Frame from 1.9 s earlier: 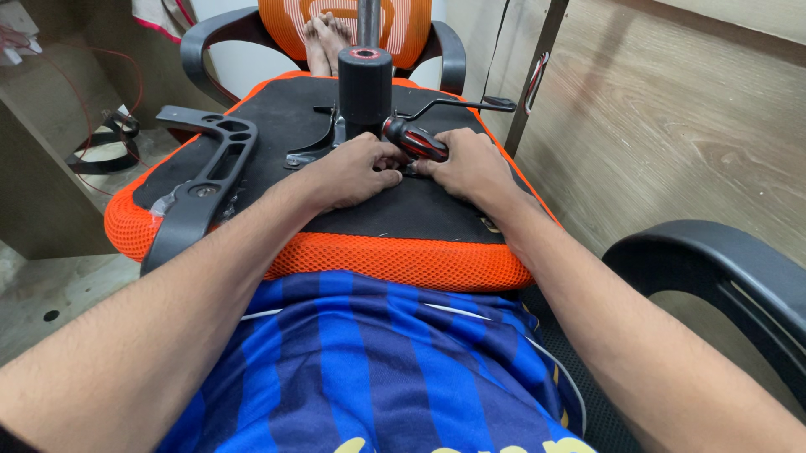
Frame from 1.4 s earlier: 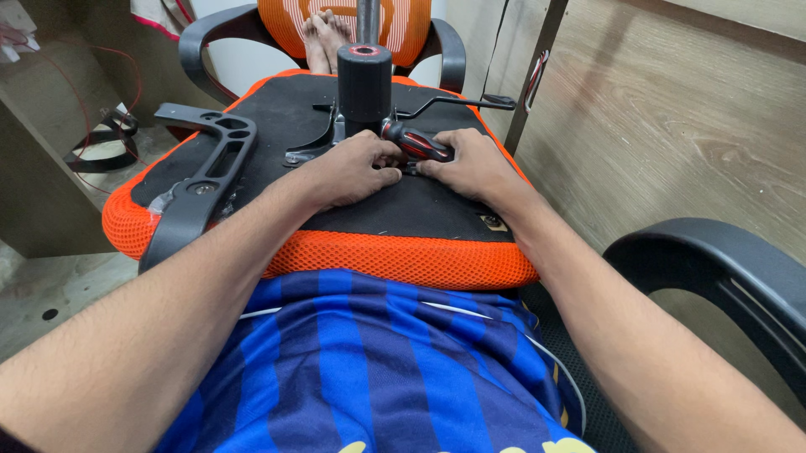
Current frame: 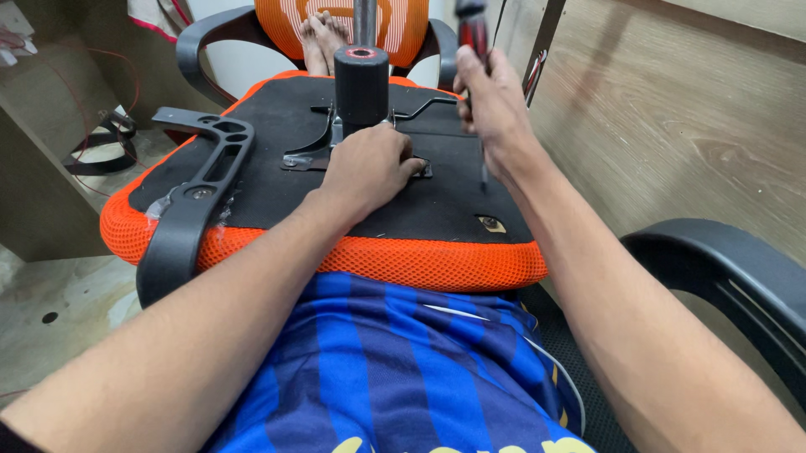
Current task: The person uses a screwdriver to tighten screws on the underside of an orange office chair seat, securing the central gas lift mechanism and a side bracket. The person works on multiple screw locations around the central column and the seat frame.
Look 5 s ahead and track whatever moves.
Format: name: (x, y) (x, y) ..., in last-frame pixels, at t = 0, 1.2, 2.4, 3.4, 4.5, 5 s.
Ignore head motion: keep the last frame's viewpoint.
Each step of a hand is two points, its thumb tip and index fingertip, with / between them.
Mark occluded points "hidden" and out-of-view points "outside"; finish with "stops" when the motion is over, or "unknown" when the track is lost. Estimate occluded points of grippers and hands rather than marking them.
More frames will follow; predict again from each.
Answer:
red and black screwdriver: (475, 57) (478, 52) (457, 45) (442, 61) (422, 109) (424, 125)
left hand: (418, 167)/(401, 164) (419, 173)/(422, 160) (422, 171)/(422, 155) (430, 183)/(429, 162) (418, 162)/(420, 155) (420, 171)/(420, 161)
right hand: (462, 55)/(461, 67) (480, 23)/(469, 27) (453, 25)/(441, 42) (443, 58)/(429, 65) (425, 154)/(417, 145) (428, 169)/(421, 153)

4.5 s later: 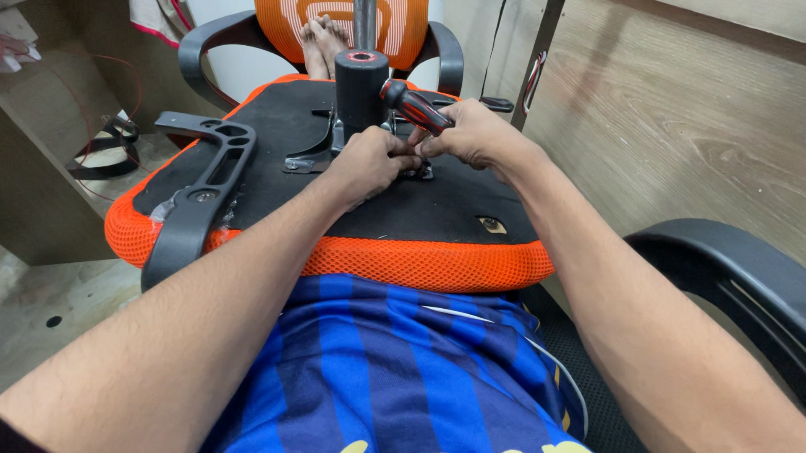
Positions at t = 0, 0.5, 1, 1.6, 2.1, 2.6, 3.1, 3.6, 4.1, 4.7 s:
red and black screwdriver: (422, 111) (424, 126) (427, 118) (420, 134) (422, 135) (429, 137) (426, 136) (426, 138) (476, 52) (462, 52)
left hand: (418, 163)/(420, 156) (419, 172)/(420, 162) (418, 176)/(418, 163) (419, 178)/(408, 166) (417, 178)/(412, 167) (418, 177)/(417, 166) (417, 178)/(413, 168) (417, 178)/(413, 167) (423, 183)/(421, 160) (430, 174)/(417, 164)
right hand: (425, 155)/(416, 147) (427, 171)/(421, 154) (424, 157)/(440, 156) (419, 167)/(430, 156) (426, 170)/(435, 157) (422, 165)/(435, 165) (419, 167)/(429, 160) (417, 167)/(430, 169) (469, 34)/(467, 29) (442, 49)/(456, 33)

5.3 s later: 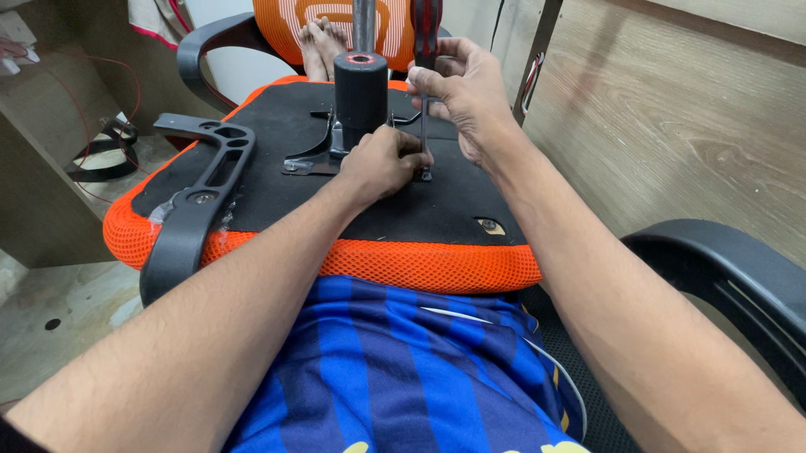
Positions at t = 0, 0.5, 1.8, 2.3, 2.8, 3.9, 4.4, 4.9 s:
red and black screwdriver: (426, 50) (427, 49) (437, 51) (451, 55) (427, 55) stops
right hand: (412, 74)/(424, 48) (424, 66)/(420, 47) (426, 67)/(417, 58) (426, 58)/(425, 62) (398, 83)/(409, 75) (419, 76)/(431, 61) (429, 80)/(423, 68) (426, 71)/(418, 71)

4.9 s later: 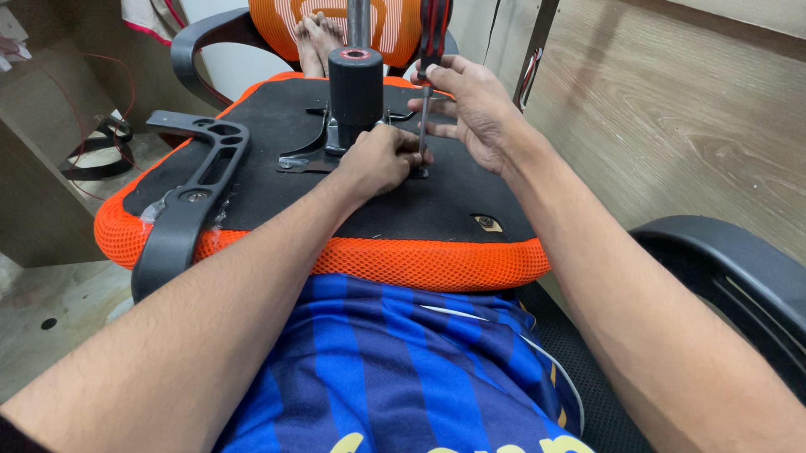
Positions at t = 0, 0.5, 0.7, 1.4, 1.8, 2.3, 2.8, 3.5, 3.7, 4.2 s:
red and black screwdriver: (431, 55) (462, 56) (443, 56) (421, 51) (422, 49) (432, 53) (464, 59) (433, 59) (425, 56) (436, 58)
right hand: (425, 67)/(417, 68) (434, 73)/(437, 69) (423, 72)/(429, 64) (416, 80)/(424, 71) (419, 76)/(408, 73) (414, 78)/(410, 75) (416, 81)/(429, 87) (409, 105)/(427, 85) (412, 79)/(406, 80) (401, 86)/(413, 88)

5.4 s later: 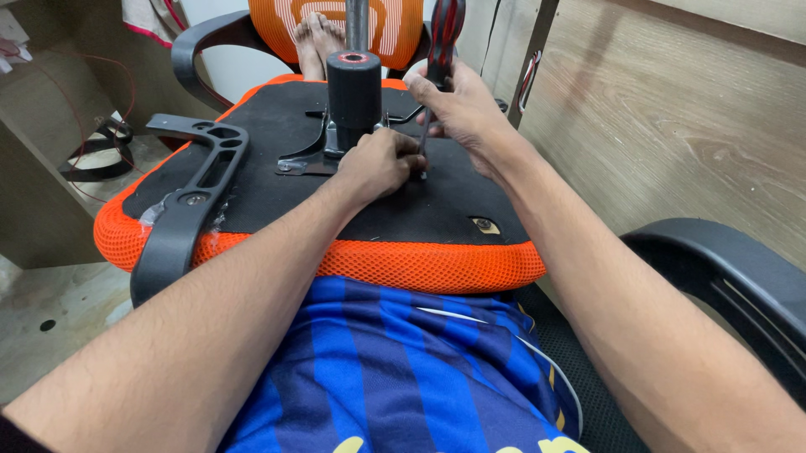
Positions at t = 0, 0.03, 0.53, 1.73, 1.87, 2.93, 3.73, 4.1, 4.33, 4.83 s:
red and black screwdriver: (440, 60) (438, 61) (444, 63) (435, 61) (412, 61) (422, 63) (445, 62) (432, 61) (405, 59) (434, 62)
right hand: (408, 81)/(421, 80) (408, 79)/(413, 80) (401, 83)/(416, 88) (412, 79)/(410, 72) (414, 83)/(404, 69) (406, 93)/(402, 77) (416, 74)/(427, 69) (403, 80)/(422, 74) (401, 80)/(394, 75) (398, 86)/(413, 78)

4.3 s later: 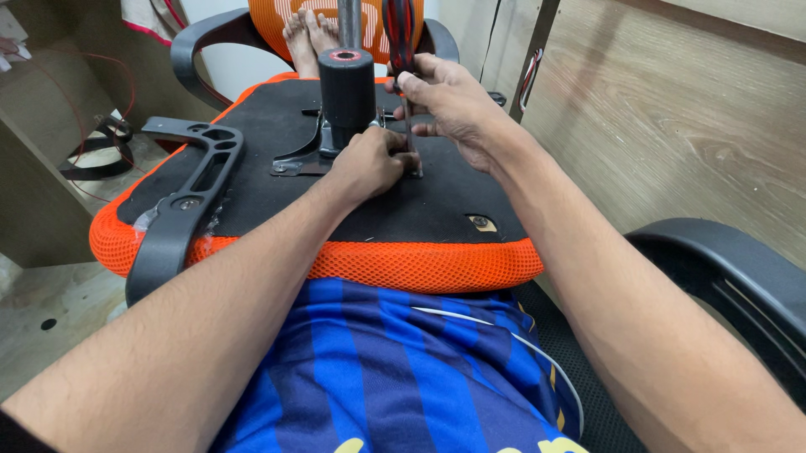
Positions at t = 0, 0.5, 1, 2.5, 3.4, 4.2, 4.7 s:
red and black screwdriver: (402, 58) (431, 60) (423, 60) (421, 59) (425, 57) (512, 62) (515, 84)
left hand: (416, 159)/(414, 159) (419, 157)/(414, 169) (417, 159)/(414, 168) (415, 157)/(417, 170) (416, 157)/(414, 173) (408, 176)/(416, 174) (383, 199)/(421, 175)
right hand: (397, 79)/(390, 74) (395, 85)/(410, 77) (392, 76)/(424, 63) (401, 50)/(402, 36) (406, 71)/(406, 64) (507, 46)/(491, 59) (508, 87)/(494, 90)

